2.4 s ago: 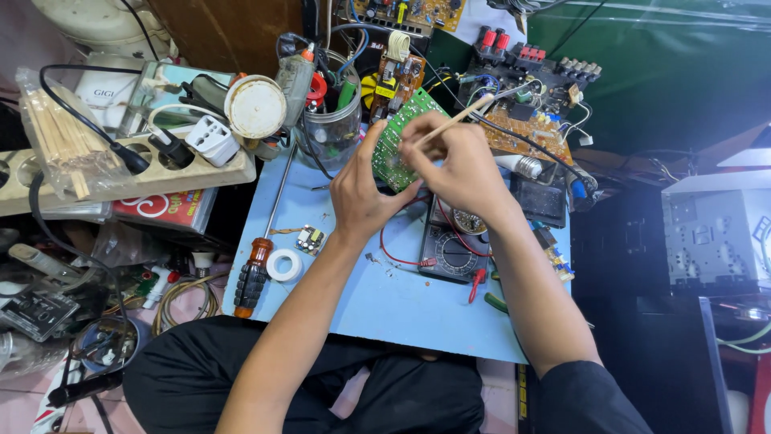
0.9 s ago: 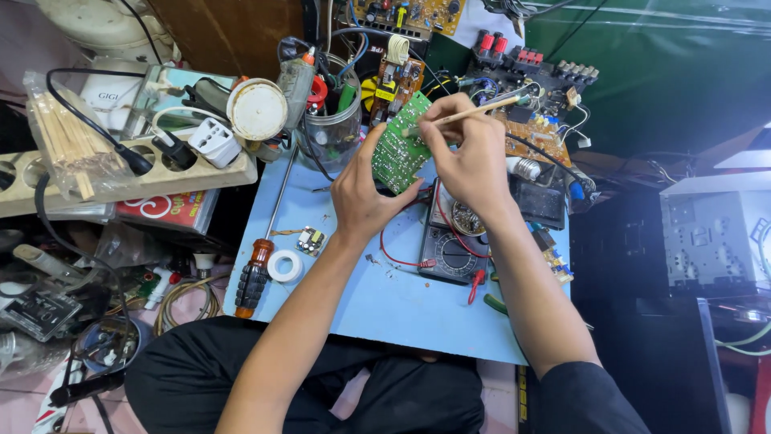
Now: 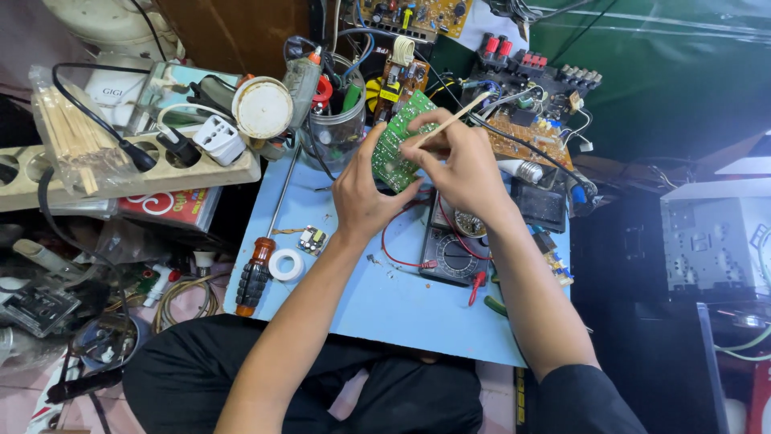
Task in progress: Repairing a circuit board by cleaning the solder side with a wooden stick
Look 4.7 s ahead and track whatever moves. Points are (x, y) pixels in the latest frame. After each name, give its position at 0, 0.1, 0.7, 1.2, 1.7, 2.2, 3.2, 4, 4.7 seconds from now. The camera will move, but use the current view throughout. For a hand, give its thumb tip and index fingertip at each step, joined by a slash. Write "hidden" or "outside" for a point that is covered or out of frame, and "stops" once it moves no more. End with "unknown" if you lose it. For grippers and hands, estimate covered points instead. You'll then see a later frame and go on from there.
thin wooden-handled brush: (446, 124) (451, 121) (438, 133) (441, 139) (435, 136) (443, 123) (473, 106) (520, 88) (489, 125)
left hand: (418, 176)/(380, 125) (421, 176)/(380, 126) (423, 180)/(389, 127) (420, 179)/(385, 125) (419, 180)/(389, 125) (418, 177)/(380, 123) (419, 176)/(386, 128) (414, 179)/(405, 142) (418, 173)/(408, 135)
right hand: (404, 152)/(410, 129) (406, 143)/(413, 129) (398, 155)/(397, 142) (412, 170)/(410, 159) (415, 170)/(409, 148) (414, 156)/(412, 142) (433, 119)/(447, 91) (475, 92)/(486, 80) (464, 102)/(450, 95)

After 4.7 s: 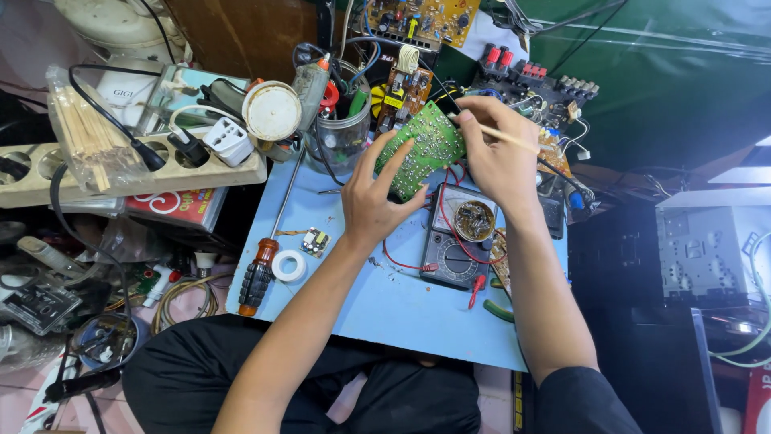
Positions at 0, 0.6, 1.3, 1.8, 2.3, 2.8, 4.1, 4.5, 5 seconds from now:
green circuit board: (419, 147) (422, 152) (422, 154) (413, 155) (411, 155) (416, 153) (413, 151) (410, 155) (405, 152)
thin wooden-handled brush: (493, 133) (483, 150) (504, 99) (460, 112) (458, 116) (490, 107) (475, 109) (458, 115) (449, 121)
left hand: (423, 179)/(414, 141) (425, 182)/(408, 134) (425, 188)/(399, 138) (427, 188)/(395, 133) (426, 187)/(395, 133) (424, 184)/(393, 131) (424, 181)/(397, 134) (428, 186)/(399, 136) (421, 184)/(390, 134)
right hand: (469, 110)/(455, 103) (454, 126)/(449, 113) (458, 111)/(481, 102) (418, 138)/(440, 122) (418, 139)/(429, 129) (447, 117)/(454, 112) (434, 127)/(441, 119) (422, 137)/(428, 128) (415, 147)/(421, 135)

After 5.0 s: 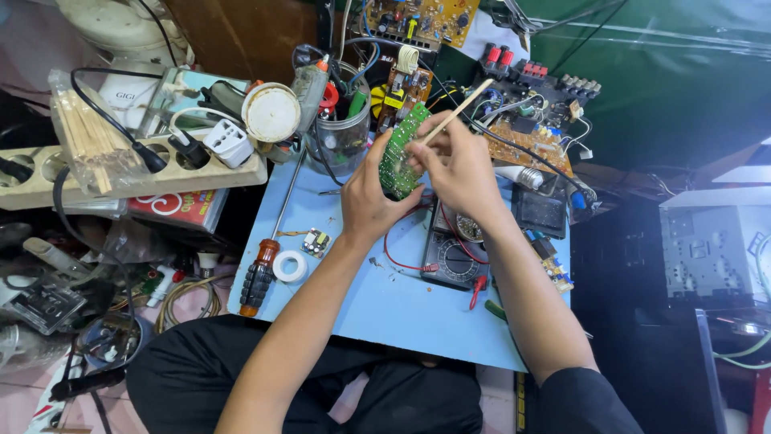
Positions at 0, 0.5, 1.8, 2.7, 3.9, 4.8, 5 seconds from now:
thin wooden-handled brush: (447, 121) (471, 107) (504, 100) (507, 89) (499, 95) (475, 103) (431, 119)
left hand: (420, 184)/(389, 134) (422, 184)/(394, 135) (422, 181)/(411, 147) (422, 180)/(413, 151) (421, 178)/(400, 139) stops
right hand: (414, 147)/(419, 135) (435, 124)/(441, 116) (458, 108)/(470, 97) (463, 102)/(477, 96) (452, 109)/(464, 104) (430, 120)/(442, 113) (398, 150)/(410, 141)

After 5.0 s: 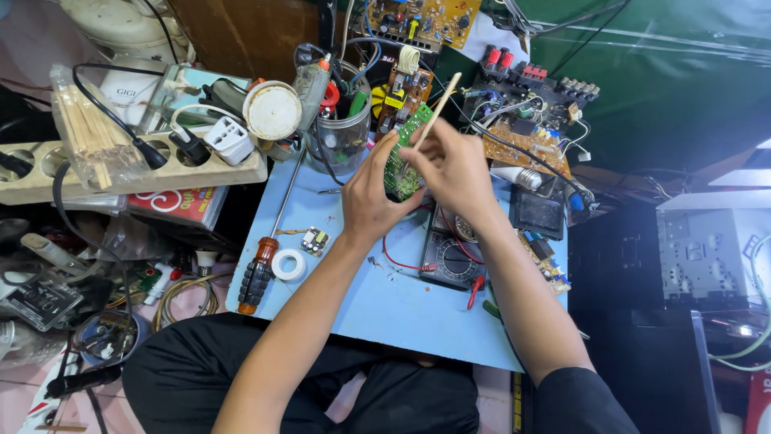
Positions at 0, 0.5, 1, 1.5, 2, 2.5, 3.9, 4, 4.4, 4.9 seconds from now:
thin wooden-handled brush: (432, 119) (431, 123) (439, 120) (451, 119) (433, 122) (446, 116) (440, 120) (444, 120) (442, 124) (473, 110)
left hand: (424, 183)/(398, 138) (421, 185)/(395, 137) (422, 180)/(396, 136) (424, 182)/(398, 138) (421, 181)/(397, 138) (422, 180)/(398, 141) (422, 181)/(387, 134) stops
right hand: (400, 150)/(411, 141) (400, 149)/(408, 138) (402, 140)/(416, 135) (418, 128)/(425, 127) (396, 150)/(408, 142) (410, 139)/(422, 132) (407, 149)/(409, 133) (408, 145)/(417, 133) (410, 153)/(414, 140) (440, 125)/(444, 121)

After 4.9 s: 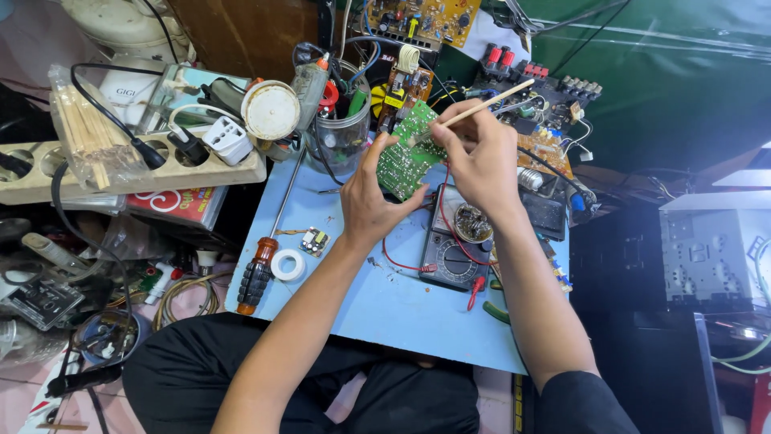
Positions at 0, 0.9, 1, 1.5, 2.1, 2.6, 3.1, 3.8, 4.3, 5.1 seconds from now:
thin wooden-handled brush: (472, 111) (453, 122) (456, 120) (484, 103) (489, 103) (475, 108) (452, 122) (515, 104) (474, 120) (479, 109)
left hand: (423, 181)/(384, 132) (423, 182)/(387, 133) (422, 183)/(390, 136) (423, 180)/(407, 142) (424, 180)/(407, 139) (422, 180)/(396, 141) (423, 182)/(398, 143) (427, 182)/(404, 141) (424, 181)/(397, 143) (428, 185)/(391, 137)
right hand: (439, 126)/(442, 122) (413, 143)/(419, 133) (419, 140)/(423, 132) (438, 120)/(447, 114) (444, 112)/(458, 110) (431, 120)/(443, 120) (420, 139)/(421, 132) (474, 121)/(475, 108) (458, 134)/(455, 137) (460, 131)/(456, 135)

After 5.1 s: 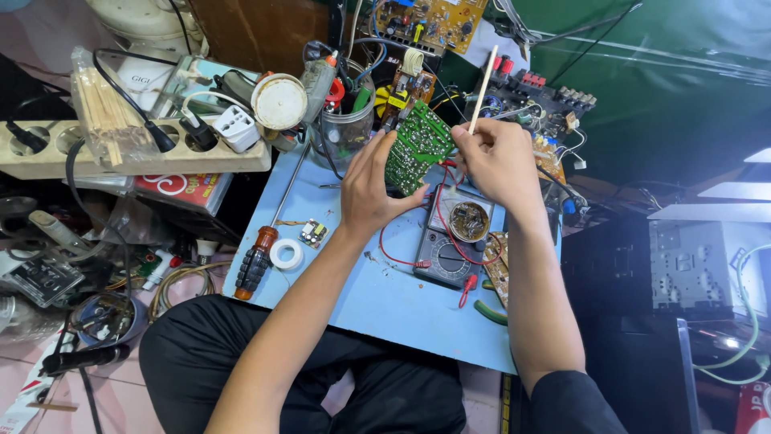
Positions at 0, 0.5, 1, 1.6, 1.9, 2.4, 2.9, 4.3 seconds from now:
thin wooden-handled brush: (477, 111) (458, 123) (473, 115) (465, 121) (467, 117) (467, 117) (436, 131) (449, 119)
left hand: (426, 182)/(393, 133) (433, 187)/(405, 143) (434, 184)/(404, 146) (433, 183)/(397, 144) stops
right hand: (458, 131)/(454, 135) (429, 142)/(434, 131) (445, 129)/(450, 122) (427, 140)/(441, 120) (434, 132)/(448, 109) (431, 136)/(449, 118) (411, 160)/(419, 142) (422, 137)/(431, 124)

